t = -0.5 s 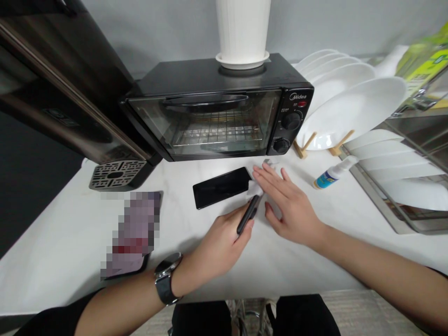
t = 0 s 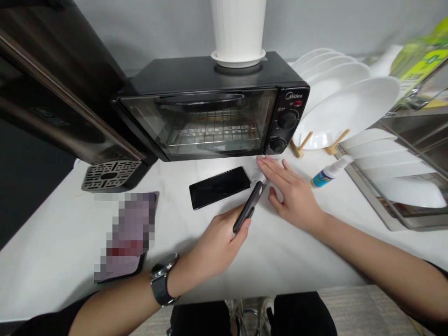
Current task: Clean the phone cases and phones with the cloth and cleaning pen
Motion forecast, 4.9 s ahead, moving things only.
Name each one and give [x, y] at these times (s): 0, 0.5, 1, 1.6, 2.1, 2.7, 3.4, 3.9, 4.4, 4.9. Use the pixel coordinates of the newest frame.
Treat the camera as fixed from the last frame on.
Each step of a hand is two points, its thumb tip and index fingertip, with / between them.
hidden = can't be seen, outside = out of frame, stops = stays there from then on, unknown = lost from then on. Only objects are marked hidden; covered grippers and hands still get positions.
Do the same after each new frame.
dark translucent phone case: [248, 207] [247, 209] [252, 194] [227, 200] [250, 223] [249, 225] [245, 221] [247, 227] [251, 227] [248, 224]
light grey cleaning cloth: [265, 174] [255, 185] [237, 210] [258, 215] [269, 216] [261, 215] [263, 233] [263, 221] [262, 212] [266, 211]
left hand: [251, 217]/[251, 231] [249, 218]/[250, 229] [249, 220]/[254, 219] [233, 208]/[230, 198] [253, 225]/[262, 195] [249, 224]/[260, 195] [252, 230]/[261, 196] [249, 228]/[261, 197] stops
right hand: [275, 190]/[257, 161] [271, 201]/[248, 177] [259, 223]/[236, 202] [252, 202]/[257, 216] [287, 243]/[262, 220] [270, 241]/[265, 209] [268, 287]/[252, 255] [262, 273]/[260, 221] [263, 242]/[266, 196] [263, 242]/[266, 194]

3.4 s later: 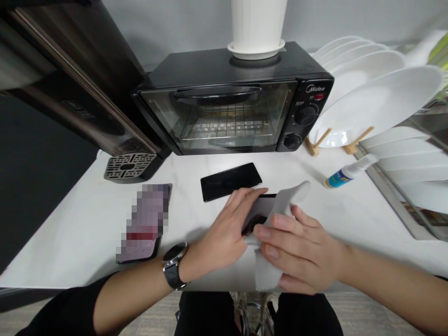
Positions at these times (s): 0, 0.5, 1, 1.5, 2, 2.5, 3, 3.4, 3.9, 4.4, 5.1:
dark translucent phone case: [256, 217] [258, 222] [262, 223] [259, 219] [256, 223] [256, 221] [255, 223] [255, 222] [255, 224] [261, 228] [262, 227]
light grey cleaning cloth: [277, 229] [277, 217] [276, 208] [280, 207] [281, 219] [273, 234] [277, 229] [277, 210] [277, 230] [282, 239] [283, 240]
left hand: [263, 226]/[274, 193] [259, 224]/[273, 193] [259, 223]/[273, 192] [261, 222]/[273, 192] [261, 225]/[274, 195] [266, 230]/[277, 201] [266, 231]/[278, 202] [266, 228]/[277, 193] [264, 231]/[279, 203] [267, 236]/[282, 208] [266, 237]/[282, 208]
right hand: [279, 283]/[267, 249] [273, 269]/[276, 216] [274, 239]/[282, 192] [275, 238]/[282, 189] [278, 247]/[276, 213] [279, 281]/[246, 270] [280, 264]/[260, 246] [274, 255]/[280, 205] [280, 258]/[261, 235] [276, 281]/[257, 288] [271, 283]/[246, 287]

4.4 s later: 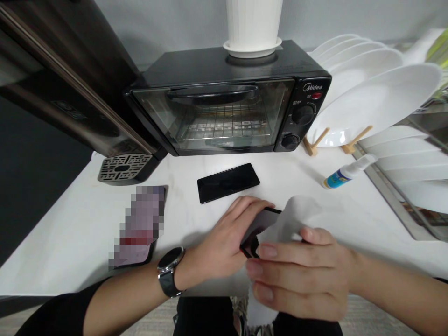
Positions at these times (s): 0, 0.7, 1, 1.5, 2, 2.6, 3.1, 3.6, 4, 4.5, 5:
dark translucent phone case: [258, 231] [259, 229] [264, 241] [259, 232] [268, 204] [266, 209] [273, 198] [268, 208] [266, 207] [276, 198] [270, 209]
light grey cleaning cloth: [280, 243] [281, 243] [278, 226] [281, 241] [311, 170] [268, 175] [252, 207] [277, 184] [276, 181] [262, 205] [281, 183]
left hand: [265, 239]/[280, 210] [264, 240]/[280, 210] [260, 237]/[276, 204] [261, 235]/[268, 191] [251, 212]/[258, 189] [259, 233]/[254, 181] [263, 234]/[248, 176] [262, 234]/[257, 180] [262, 234]/[257, 179] [261, 232]/[259, 179] [264, 235]/[265, 182]
right hand: [273, 287]/[253, 295] [269, 289]/[242, 294] [272, 256]/[287, 197] [292, 247]/[262, 236] [321, 171]/[299, 158] [282, 185]/[270, 180] [258, 221]/[244, 225] [291, 194]/[282, 192] [281, 186]/[276, 186] [249, 233]/[245, 233] [293, 191]/[293, 192]

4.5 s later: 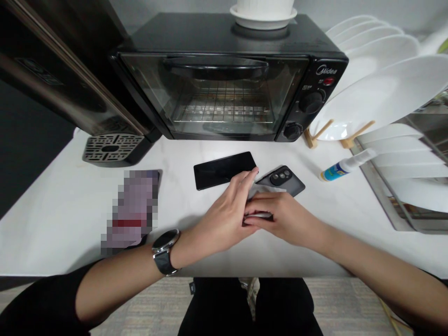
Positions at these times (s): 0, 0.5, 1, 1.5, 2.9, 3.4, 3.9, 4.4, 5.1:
dark translucent phone case: [274, 188] [268, 198] [276, 187] [268, 194] [274, 185] [268, 194] [275, 187] [266, 196] [269, 193]
light grey cleaning cloth: [260, 194] [279, 173] [256, 205] [275, 182] hidden [282, 173] [266, 214] [271, 177] [292, 180]
right hand: [245, 220]/[241, 220] [290, 181]/[290, 183] [247, 208]/[242, 210] [284, 187]/[282, 189] [245, 217]/[241, 224] [289, 170]/[288, 170] [255, 216]/[257, 222] [272, 175]/[267, 174] [294, 181]/[289, 178]

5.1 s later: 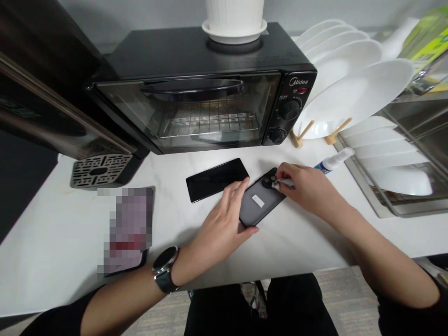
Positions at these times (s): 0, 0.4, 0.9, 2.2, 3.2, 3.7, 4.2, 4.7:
dark translucent phone case: [260, 199] [255, 205] [260, 202] [268, 193] [262, 200] [260, 199] [258, 202] [264, 199]
light grey cleaning cloth: [282, 182] [257, 193] [252, 200] [249, 217] [252, 190] [280, 189] [265, 180] [262, 205]
right hand: [284, 183]/[279, 180] [261, 190]/[251, 186] [265, 200]/[243, 199] [241, 225]/[241, 229] [248, 194]/[246, 196] [283, 188]/[277, 189] [266, 177]/[262, 176] [268, 207]/[263, 204]

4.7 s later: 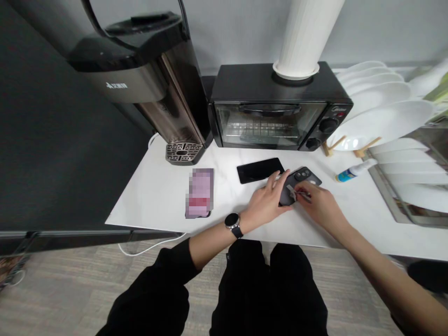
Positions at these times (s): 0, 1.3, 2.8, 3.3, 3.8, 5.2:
dark translucent phone case: [298, 186] [288, 190] [295, 186] [301, 185] [298, 198] [290, 206]
light grey cleaning cloth: [293, 192] [290, 179] [309, 175] [318, 186] [329, 198] [302, 151]
black smartphone: [260, 170] [260, 170] [260, 170] [260, 170] [260, 170] [283, 172]
left hand: [291, 208]/[289, 170] [286, 203]/[286, 166] [288, 204]/[289, 170] [276, 199]/[286, 169] [274, 192]/[281, 189] [277, 159]/[298, 163]
right hand: [298, 194]/[294, 192] [283, 172]/[287, 164] [302, 174]/[306, 166] [264, 188]/[265, 179] [323, 195]/[320, 185] [311, 144]/[308, 139]

